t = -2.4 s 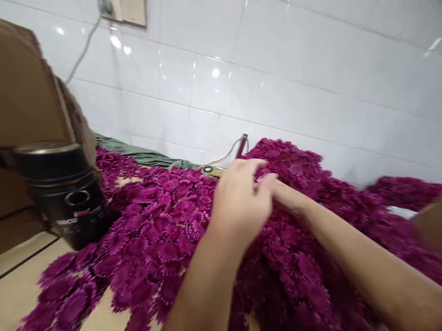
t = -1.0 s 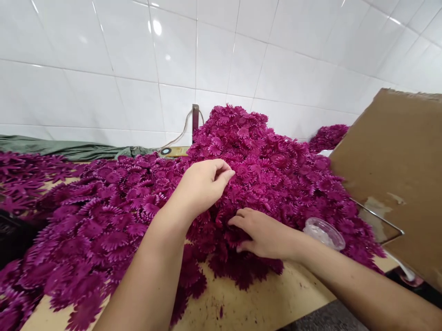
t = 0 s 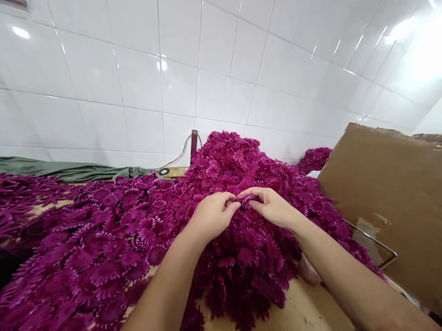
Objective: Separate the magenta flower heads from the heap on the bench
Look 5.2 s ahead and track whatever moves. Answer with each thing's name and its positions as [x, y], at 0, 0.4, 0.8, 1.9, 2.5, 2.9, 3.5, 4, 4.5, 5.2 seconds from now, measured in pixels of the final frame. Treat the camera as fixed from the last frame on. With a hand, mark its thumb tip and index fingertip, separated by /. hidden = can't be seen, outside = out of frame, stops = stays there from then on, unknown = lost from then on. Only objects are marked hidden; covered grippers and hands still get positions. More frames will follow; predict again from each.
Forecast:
stack of magenta flower heads: [243, 200] [239, 201] [237, 196] [237, 191] [236, 197] [234, 193] [209, 184] [253, 192] [258, 189] [260, 190]
magenta flower head: hidden hidden hidden hidden hidden hidden [259, 208] [275, 202] [271, 194] [282, 194]
left hand: [237, 203]/[238, 202] [234, 201]/[237, 202] [231, 201]/[236, 193] [240, 198]/[236, 193] [242, 198]/[242, 192] [230, 192]/[232, 194] [213, 181]/[203, 180] [259, 184]/[251, 200] [263, 184]/[257, 186] [262, 184]/[255, 188]
right hand: [249, 204]/[236, 199] [242, 208]/[231, 201] [240, 202]/[239, 199] [236, 183]/[242, 196] [233, 190]/[246, 201] [233, 199]/[244, 204] [259, 209]/[258, 210] [274, 194]/[268, 199] [266, 194]/[263, 197] [266, 194]/[267, 200]

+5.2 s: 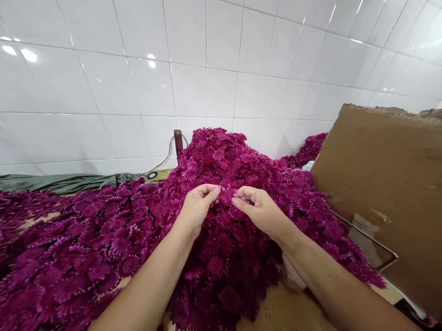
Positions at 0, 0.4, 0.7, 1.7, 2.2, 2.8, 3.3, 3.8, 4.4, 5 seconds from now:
stack of magenta flower heads: [226, 196] [192, 188] [204, 191] [197, 168] [240, 196] [240, 203] [230, 204] [228, 199] [227, 207] [221, 202]
magenta flower head: [252, 198] [258, 197] [239, 202] [231, 205] hidden hidden hidden hidden hidden hidden
left hand: [226, 189]/[222, 194] [195, 179]/[189, 184] [211, 184]/[205, 182] [200, 169]/[205, 170] [246, 199]/[250, 204] [240, 201]/[240, 208] [231, 195]/[225, 207] [232, 200]/[227, 208] [231, 204]/[224, 211] [226, 198]/[220, 209]
right hand: [231, 200]/[234, 206] [254, 193]/[258, 197] [235, 199]/[234, 197] [234, 202]/[241, 207] [240, 184]/[249, 200] [243, 191]/[243, 195] [248, 182]/[254, 181] [231, 195]/[230, 200] [251, 169]/[248, 168] [225, 194]/[224, 198]

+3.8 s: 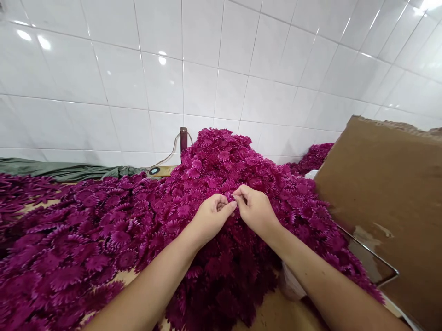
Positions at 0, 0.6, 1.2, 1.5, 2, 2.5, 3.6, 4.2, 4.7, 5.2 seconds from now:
stack of magenta flower heads: [231, 200] [231, 208] [224, 202] [216, 207] [213, 197] [213, 201] [211, 200] [210, 206] [210, 203] [212, 211]
left hand: [237, 202]/[230, 209] [235, 206]/[228, 212] [231, 199]/[224, 209] [227, 209]/[225, 211] [218, 188]/[215, 210] [219, 196]/[210, 206] [214, 189]/[208, 209] [221, 207]/[219, 210] [212, 191]/[209, 211] [218, 208]/[212, 216]
right hand: [235, 196]/[234, 202] [255, 173]/[252, 171] [229, 195]/[227, 199] [245, 178]/[239, 170] [215, 202]/[211, 199] [236, 174]/[237, 164] [209, 199]/[207, 196] [238, 176]/[233, 173] [210, 207]/[205, 202] [241, 170]/[240, 171]

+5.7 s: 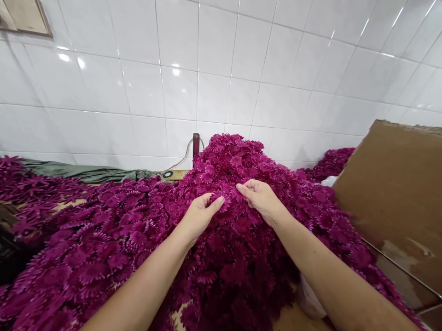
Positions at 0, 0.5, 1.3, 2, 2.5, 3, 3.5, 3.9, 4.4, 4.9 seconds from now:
stack of magenta flower heads: [221, 200] [210, 196] [222, 202] [221, 200] [228, 195] [230, 193] [224, 196] [226, 197] [222, 192] [225, 193]
magenta flower head: hidden hidden hidden hidden hidden hidden hidden hidden [244, 173] [243, 191]
left hand: [230, 199]/[226, 204] [221, 193]/[219, 194] [226, 186]/[222, 211] [229, 198]/[226, 201] [233, 196]/[230, 199] [234, 194]/[227, 200] [227, 195]/[222, 203] [230, 190]/[224, 205] [221, 191]/[215, 203] [218, 200]/[226, 195]
right hand: [233, 185]/[244, 192] [242, 184]/[247, 181] [222, 206]/[220, 198] [243, 180]/[244, 179] [230, 183]/[239, 188] [233, 182]/[238, 187] [227, 193]/[228, 185] [225, 195]/[228, 193] [248, 172]/[251, 171] [240, 196]/[242, 187]

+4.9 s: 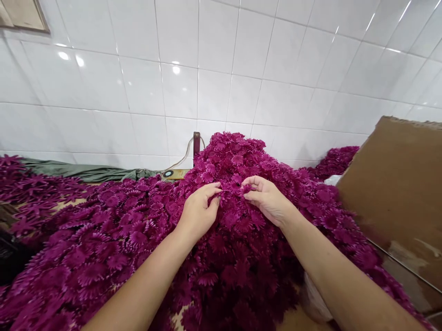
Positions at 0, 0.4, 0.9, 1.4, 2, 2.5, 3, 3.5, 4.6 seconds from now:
stack of magenta flower heads: [225, 192] [231, 194] [227, 195] [228, 196] [233, 198] [231, 196] [220, 207] [239, 198] [240, 203]
left hand: [218, 199]/[227, 194] [225, 198]/[233, 194] [229, 199]/[229, 203] [227, 199]/[227, 205] [232, 196]/[222, 209] [230, 199]/[221, 209] [217, 199]/[210, 211] [241, 200]/[244, 197] [241, 199]/[234, 211]
right hand: [241, 196]/[243, 185] [235, 184]/[245, 186] [245, 176]/[247, 184] [252, 173]/[257, 182] [228, 201]/[242, 201] [235, 190]/[241, 196] [271, 161]/[273, 168] [238, 191]/[248, 203] [236, 196]/[243, 201]

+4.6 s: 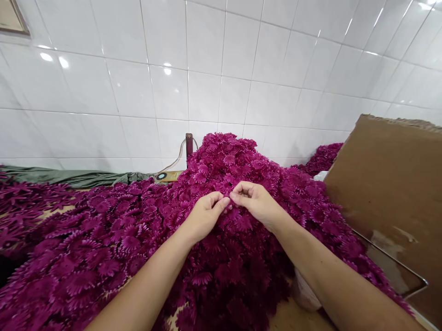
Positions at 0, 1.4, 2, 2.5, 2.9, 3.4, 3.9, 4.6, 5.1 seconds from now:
stack of magenta flower heads: [231, 202] [228, 206] [224, 204] [225, 202] [226, 203] [222, 202] [231, 198] hidden hidden
magenta flower head: hidden hidden hidden hidden hidden [251, 187] [241, 193] hidden hidden
left hand: [231, 198]/[225, 210] [228, 203]/[222, 212] [228, 191]/[223, 212] [234, 205]/[226, 210] [229, 195]/[223, 215] [225, 203]/[224, 202] [237, 201]/[237, 193] [222, 207]/[234, 193] [128, 247]/[136, 240]
right hand: [227, 195]/[234, 200] [262, 175]/[260, 170] [224, 210]/[229, 208] [238, 193]/[236, 194] [221, 210]/[227, 206] [252, 189]/[256, 185] [236, 199]/[240, 192] [264, 194]/[260, 186] unknown

